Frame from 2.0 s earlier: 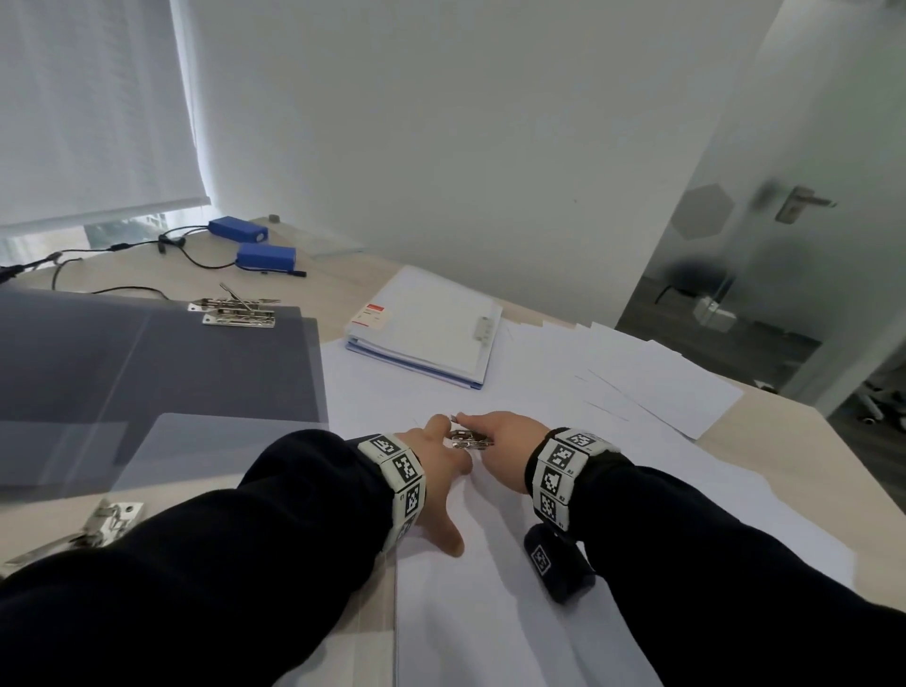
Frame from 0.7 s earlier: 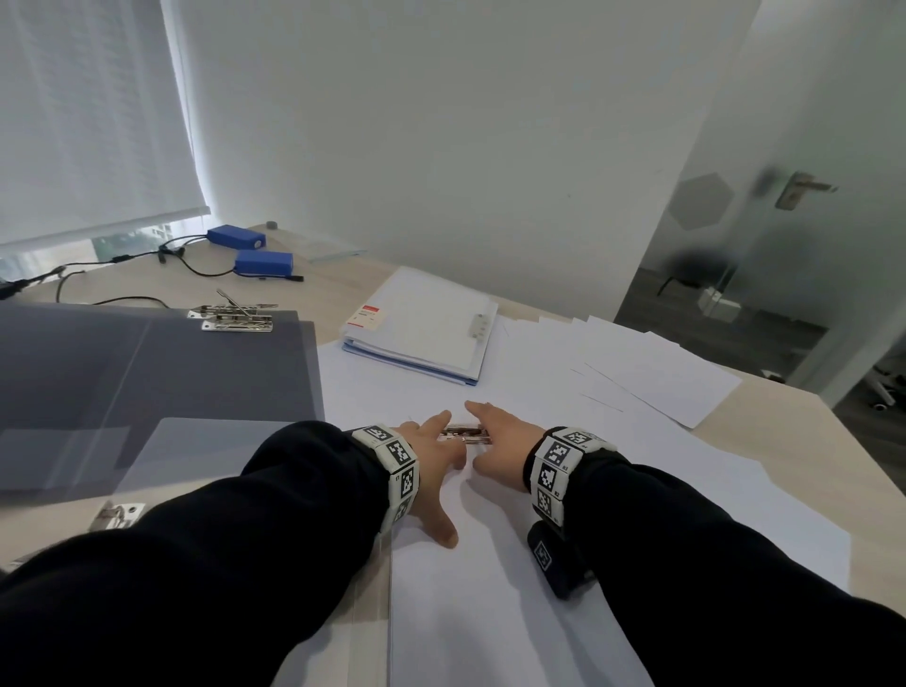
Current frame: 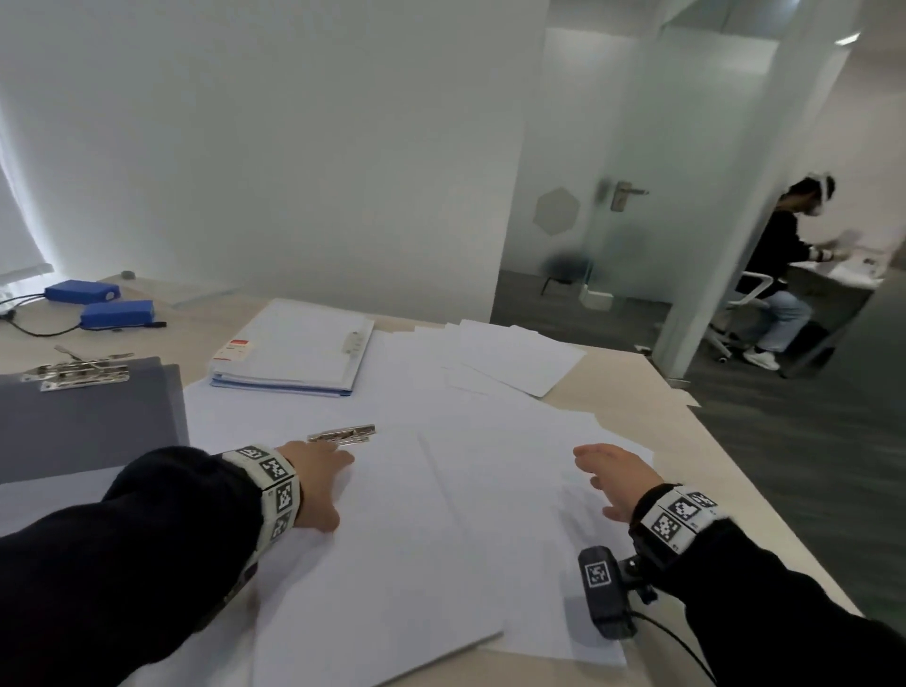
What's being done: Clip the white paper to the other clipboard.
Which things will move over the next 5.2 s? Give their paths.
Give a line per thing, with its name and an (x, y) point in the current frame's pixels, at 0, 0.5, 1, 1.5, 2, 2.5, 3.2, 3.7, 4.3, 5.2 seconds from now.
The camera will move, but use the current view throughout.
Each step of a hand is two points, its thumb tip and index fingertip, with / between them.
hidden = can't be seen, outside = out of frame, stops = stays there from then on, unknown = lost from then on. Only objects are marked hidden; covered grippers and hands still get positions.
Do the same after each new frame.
clear clipboard with white paper: (371, 538) (371, 538) (371, 538) (371, 538) (367, 539) (333, 511) (232, 462) (215, 448) stops
stack of white paper sheets: (538, 496) (538, 496) (538, 496) (538, 496) (538, 496) (538, 496) (538, 496) (538, 496) (538, 496) (593, 518)
left hand: (345, 516)/(353, 459) (499, 471)/(475, 445) (489, 507)/(465, 473) (276, 453)/(268, 439) (230, 461)/(225, 446) (180, 427)/(184, 429) (130, 390)/(126, 387) (441, 453)/(430, 431) (489, 501)/(463, 469) (479, 533)/(446, 475)
right hand: (578, 463)/(574, 453) (657, 508)/(655, 507) (623, 483)/(624, 478) (455, 469)/(454, 475) (411, 455)/(415, 457) (401, 430)/(408, 428) (385, 427)/(382, 430) (544, 448)/(539, 450) (612, 500)/(618, 489) (614, 546)/(614, 488)

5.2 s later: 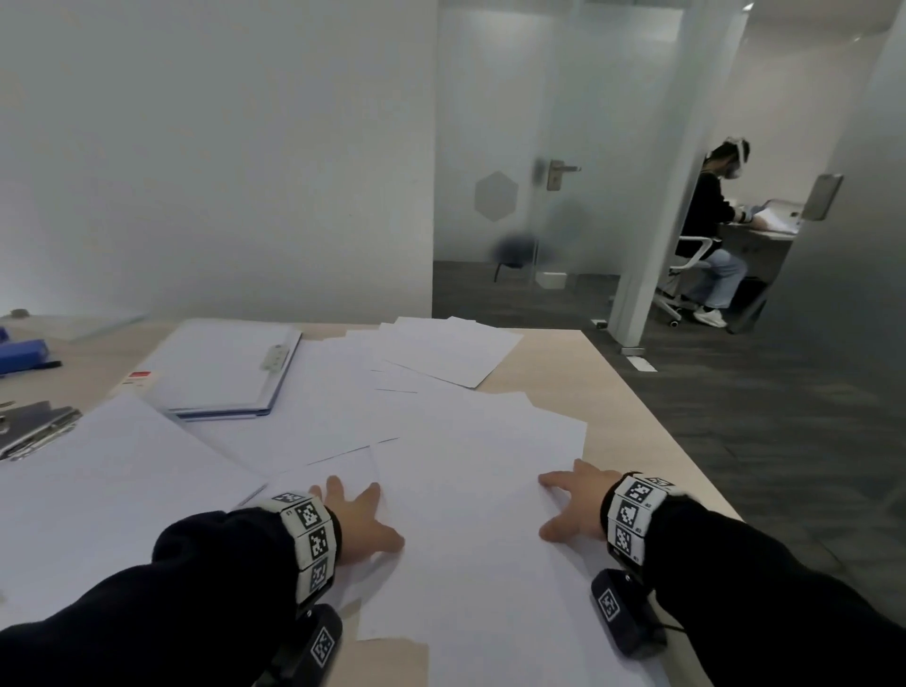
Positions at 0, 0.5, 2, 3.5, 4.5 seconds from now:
stack of white paper sheets: (478, 517) (461, 518) (490, 507) (516, 529) (503, 536)
left hand: (400, 541)/(370, 484) (396, 535)/(383, 464) (406, 566)/(400, 468) (416, 523)/(373, 464) (407, 584)/(380, 503)
right hand: (539, 533)/(542, 471) (490, 502)/(489, 452) (509, 442)/(522, 443) (602, 521)/(604, 515) (594, 507)/(588, 498)

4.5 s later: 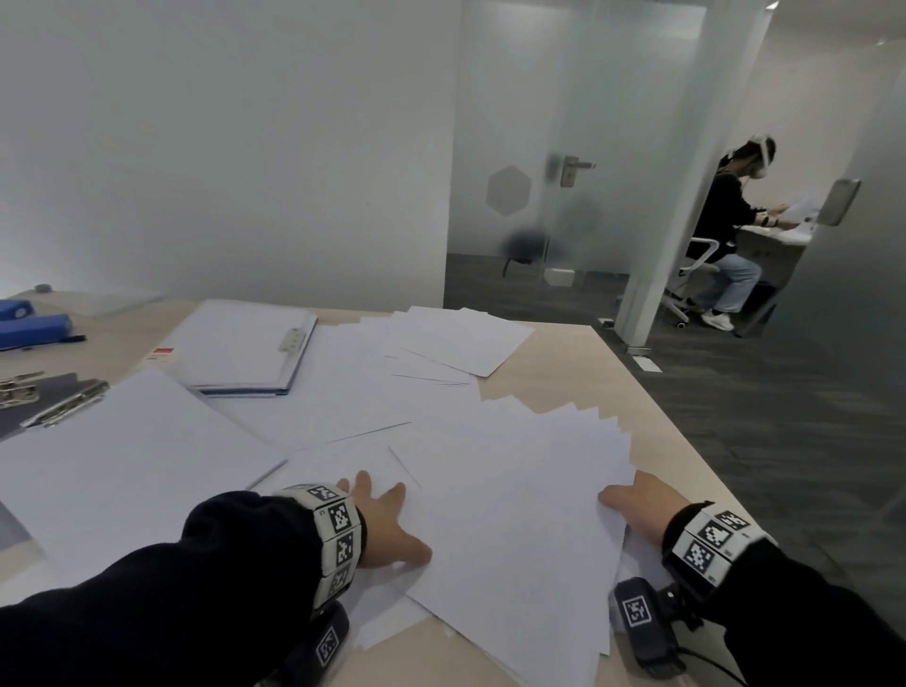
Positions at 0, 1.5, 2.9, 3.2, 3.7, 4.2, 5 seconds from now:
stack of white paper sheets: (510, 521) (595, 491) (481, 489) (475, 507) (478, 512) (475, 505) (495, 522)
left hand: (423, 558)/(395, 482) (416, 551)/(391, 509) (321, 451)/(332, 444) (326, 457)/(332, 440) (357, 474)/(337, 473) (369, 408)/(357, 433) (438, 493)/(425, 482)
right hand: (604, 493)/(598, 485) (675, 488)/(695, 494) (605, 492)/(598, 476) (595, 506)/(585, 489) (588, 462)/(588, 498) (580, 482)/(575, 499) (573, 479)/(597, 516)

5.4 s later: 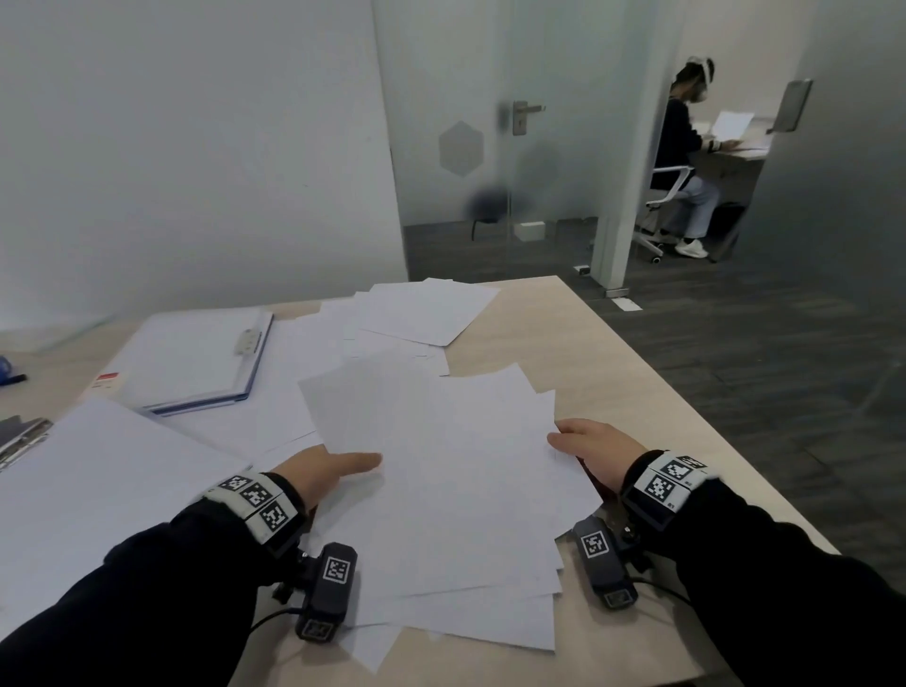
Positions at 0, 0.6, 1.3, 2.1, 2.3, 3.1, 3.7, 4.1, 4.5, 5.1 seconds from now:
stack of white paper sheets: (456, 484) (425, 430) (387, 366) (375, 364) (374, 372) (381, 373) (360, 345) (387, 361) (403, 377) (413, 391)
left hand: (384, 471)/(369, 468) (354, 445)/(346, 431) (313, 388)/(315, 391) (312, 403)/(315, 401) (309, 410)/(314, 403) (307, 414)/(315, 391) (298, 384)/(296, 365) (329, 410)/(324, 385) (347, 391)/(333, 361) (340, 421)/(323, 391)
right hand: (549, 441)/(539, 441) (575, 390)/(570, 406) (528, 404)/(516, 421) (484, 360)/(481, 327) (515, 343)/(523, 305) (472, 382)/(507, 311) (461, 380)/(462, 340) (475, 410)/(468, 395) (460, 387)/(466, 358) (469, 413)/(470, 390)

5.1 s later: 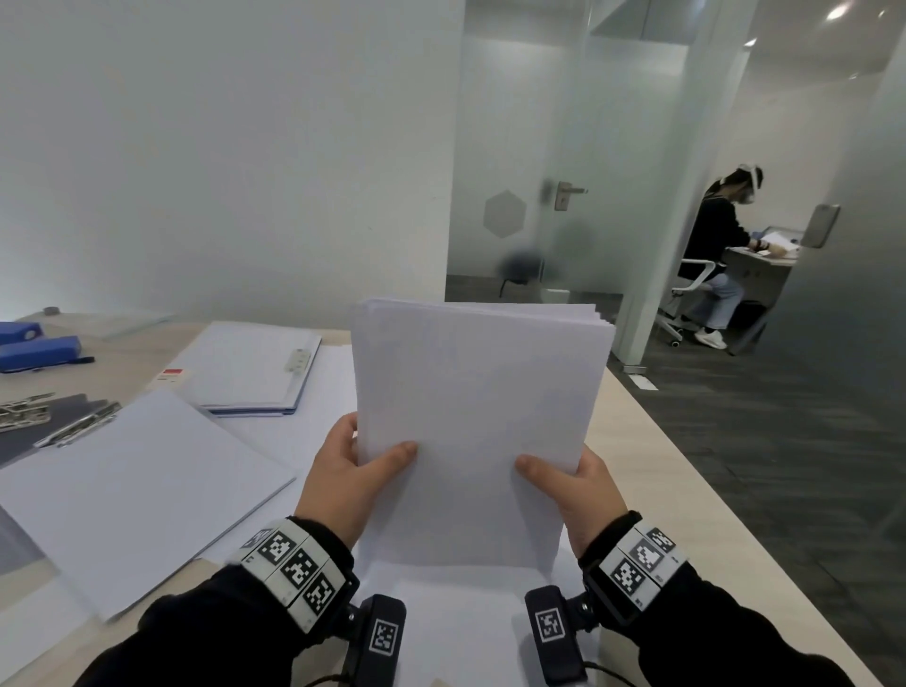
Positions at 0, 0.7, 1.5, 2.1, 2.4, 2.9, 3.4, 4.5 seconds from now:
stack of white paper sheets: (474, 432) (483, 432) (485, 436) (436, 450) (425, 502) stops
few loose white sheets: hidden hidden (556, 532) (556, 532) (556, 532) (544, 528) (572, 517) (546, 505)
left hand: (411, 448)/(394, 418) (416, 445)/(420, 434) (418, 447)/(427, 441) (397, 478)/(395, 474) (390, 525)/(381, 519) stops
right hand: (520, 461)/(522, 440) (540, 431)/(536, 411) (628, 286)/(597, 292) (577, 430)/(570, 442) (579, 479)/(594, 482) (554, 528)/(582, 495) (615, 498)/(638, 487) (573, 511)/(584, 503)

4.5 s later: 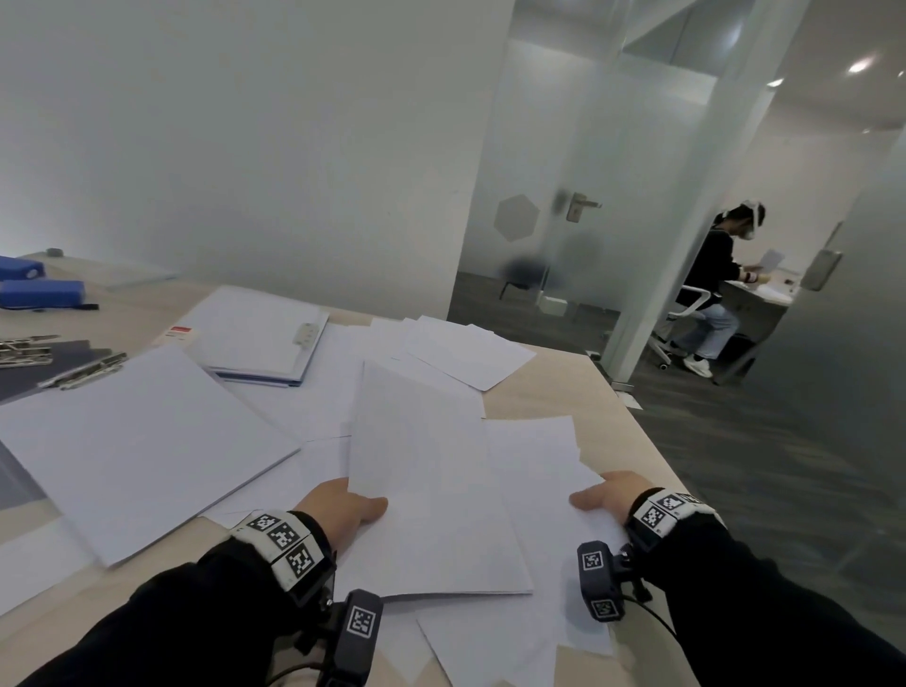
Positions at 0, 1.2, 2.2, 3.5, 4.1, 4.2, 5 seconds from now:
stack of white paper sheets: (428, 489) (422, 468) (444, 496) (512, 381) (507, 430) (507, 432) (509, 423)
few loose white sheets: (545, 503) (679, 418) (576, 338) hidden hidden hidden hidden
left hand: (391, 506)/(380, 500) (372, 495)/(369, 490) (393, 489)/(382, 497) (439, 437)/(434, 414) (460, 443)/(449, 415) (462, 447)/(452, 413) (461, 450)/(455, 433)
right hand: (569, 512)/(579, 506) (726, 488)/(721, 497) (608, 420)/(606, 387) (574, 385)/(568, 378) (576, 422)/(560, 397) (569, 425)/(556, 399) (552, 440)/(539, 427)

